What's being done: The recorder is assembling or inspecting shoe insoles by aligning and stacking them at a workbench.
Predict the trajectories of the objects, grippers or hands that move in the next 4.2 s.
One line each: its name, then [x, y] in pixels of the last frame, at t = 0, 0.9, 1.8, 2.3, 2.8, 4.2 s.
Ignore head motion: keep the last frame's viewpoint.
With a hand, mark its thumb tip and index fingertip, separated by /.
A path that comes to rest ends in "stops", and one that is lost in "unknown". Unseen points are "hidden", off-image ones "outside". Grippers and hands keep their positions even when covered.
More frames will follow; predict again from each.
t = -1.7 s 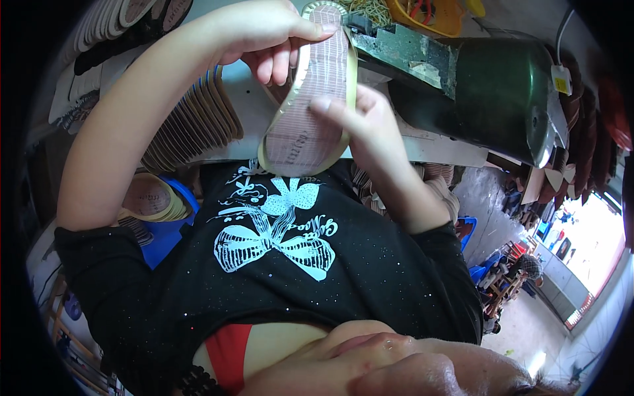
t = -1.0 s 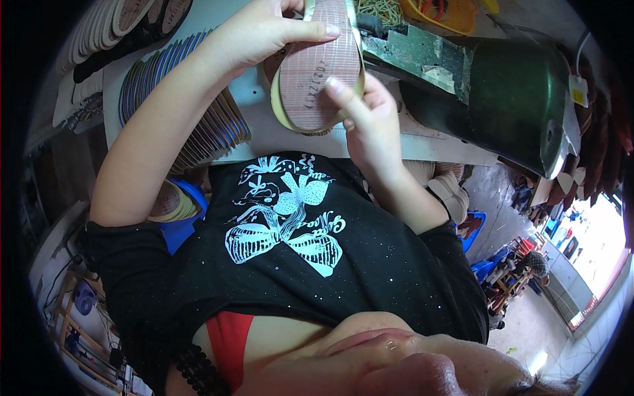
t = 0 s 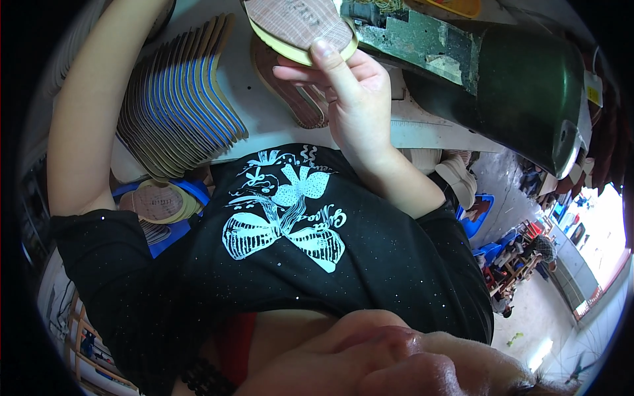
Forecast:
pink striped insole with yellow edging: [299, 16] [289, 86] [337, 50] [268, 82] [258, 75] hidden
left hand: outside [301, 35]/[274, 69] outside/[277, 4] [195, 89]/[179, 66] [222, 93]/[210, 64] [257, 108]/[268, 73]
right hand: [326, 44]/[300, 38] [295, 88]/[294, 71] [347, 67]/[334, 80] [290, 120]/[293, 97] [257, 112]/[271, 124] [279, 155]/[274, 114]

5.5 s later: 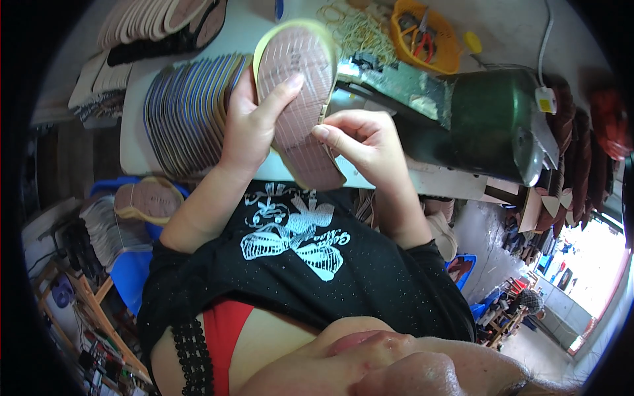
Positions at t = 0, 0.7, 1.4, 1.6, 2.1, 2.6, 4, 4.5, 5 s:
pink striped insole with yellow edging: [297, 107] [331, 82] [333, 66] [331, 64] [320, 60] [293, 58] [322, 86] [320, 69] [325, 54]
left hand: [301, 78]/[288, 56] [334, 35]/[334, 33] [344, 30]/[342, 8] [333, 62]/[336, 44] [334, 61]/[319, 51] [327, 60]/[304, 55] [338, 68]/[335, 57] [335, 44]/[313, 49] [337, 56]/[345, 33]
right hand: [320, 130]/[316, 132] [358, 87]/[350, 86] [337, 85]/[323, 84] [340, 77]/[323, 78] [349, 78]/[325, 76] [352, 72]/[327, 77] [342, 82]/[326, 84] [317, 107]/[300, 108] [345, 75]/[321, 79]

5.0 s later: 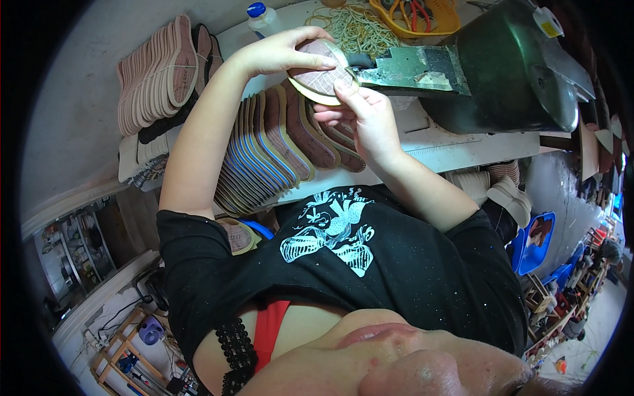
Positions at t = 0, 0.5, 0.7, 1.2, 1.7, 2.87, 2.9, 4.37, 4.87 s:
pink striped insole with yellow edging: [319, 71] [297, 89] [306, 115] [334, 118] [336, 100] [305, 155] [305, 155] [291, 178] [286, 175]
left hand: [330, 69]/[331, 40] [324, 73]/[301, 71] [329, 77]/[305, 92] [331, 94]/[306, 111] [322, 65]/[300, 84] [293, 145]/[293, 130] [292, 145]/[292, 131] [317, 187]/[322, 179] [309, 177]/[308, 161]
right hand: [343, 84]/[325, 95] [346, 79]/[329, 93] [344, 83]/[332, 95] [340, 106]/[338, 116] [367, 115]/[354, 124] [350, 189]/[351, 180] [350, 189]/[351, 180] [341, 206]/[346, 192] [337, 195]/[345, 180]

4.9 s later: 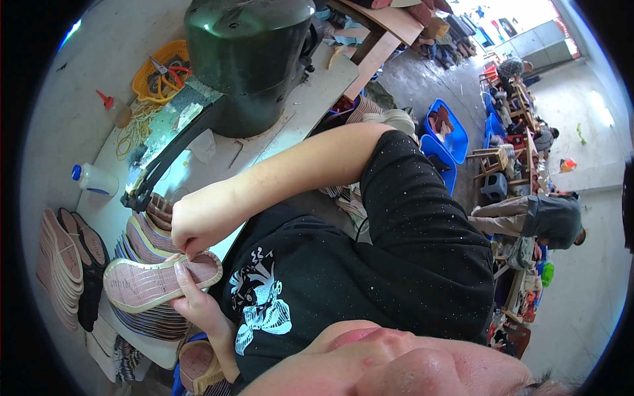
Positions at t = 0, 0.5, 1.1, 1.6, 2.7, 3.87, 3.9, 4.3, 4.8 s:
pink striped insole with yellow edging: [158, 280] [141, 278] [135, 273] [139, 268] [129, 272] [133, 194] [135, 190] [132, 173] [134, 246]
left hand: [177, 268]/[171, 257] [162, 278]/[150, 264] [160, 273]/[142, 257] [162, 274]/[146, 257] [150, 270]/[154, 262] [118, 180]/[119, 188] [121, 179]/[121, 188] [115, 158]/[118, 170] [114, 262]/[119, 258]
right hand: [195, 264]/[196, 248] [166, 260]/[166, 247] [164, 263]/[152, 249] [152, 261]/[159, 248] [172, 262]/[176, 248] [158, 198]/[168, 219] [158, 195]/[168, 217] [147, 171]/[158, 194] [177, 251]/[194, 253]

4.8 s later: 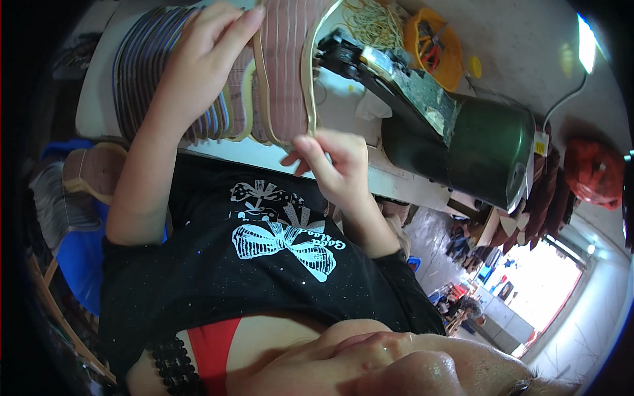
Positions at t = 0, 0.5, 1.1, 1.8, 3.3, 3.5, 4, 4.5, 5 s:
pink striped insole with yellow edging: [287, 59] [310, 114] [310, 84] [295, 83] hidden hidden hidden hidden hidden
pink striped insole with yellow edging: hidden hidden hidden hidden [296, 82] [271, 111] [320, 135] [307, 79] [303, 96]
left hand: [253, 21]/[252, 26] [275, 79]/[266, 60] [267, 82]/[252, 72] [250, 61]/[234, 56] [291, 130]/[266, 139] [262, 53]/[237, 10] [324, 91]/[334, 73] [314, 78]/[312, 39] [336, 100]/[316, 43]
right hand: [301, 138]/[293, 154] [318, 178]/[312, 187] [318, 132]/[305, 142] [291, 134]/[293, 153] [263, 189]/[287, 114] [286, 159]/[291, 116] [358, 132]/[328, 81] [327, 107]/[330, 118] [309, 143]/[301, 130]

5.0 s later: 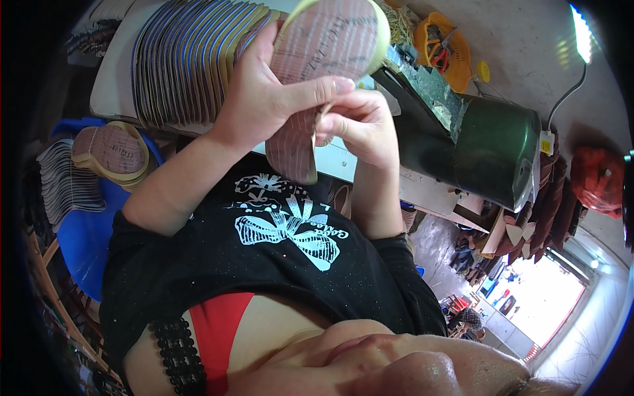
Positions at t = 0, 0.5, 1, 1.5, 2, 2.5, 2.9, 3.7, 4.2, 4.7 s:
pink striped insole with yellow edging: [315, 79] [308, 67] [330, 67] [366, 67] [368, 47] [367, 41] [340, 32] [348, 90] [352, 67] [352, 53]
left hand: [346, 81]/[329, 33] [307, 66]/[291, 45] [336, 2]/[334, 6] [370, 13]/[361, 13] outside [376, 44]/[366, 25] [377, 47]/[349, 30] [391, 46]/[331, 38] [369, 45]/[351, 26] [384, 28]/outside
right hand: [319, 125]/[312, 114] [297, 119]/[314, 128] [329, 114]/[316, 118] [369, 115]/[348, 110] [387, 72]/[359, 66] [395, 60]/[361, 50] [394, 63]/[362, 52] [362, 99]/[344, 94] [375, 79]/[355, 68] [359, 73]/[339, 73]

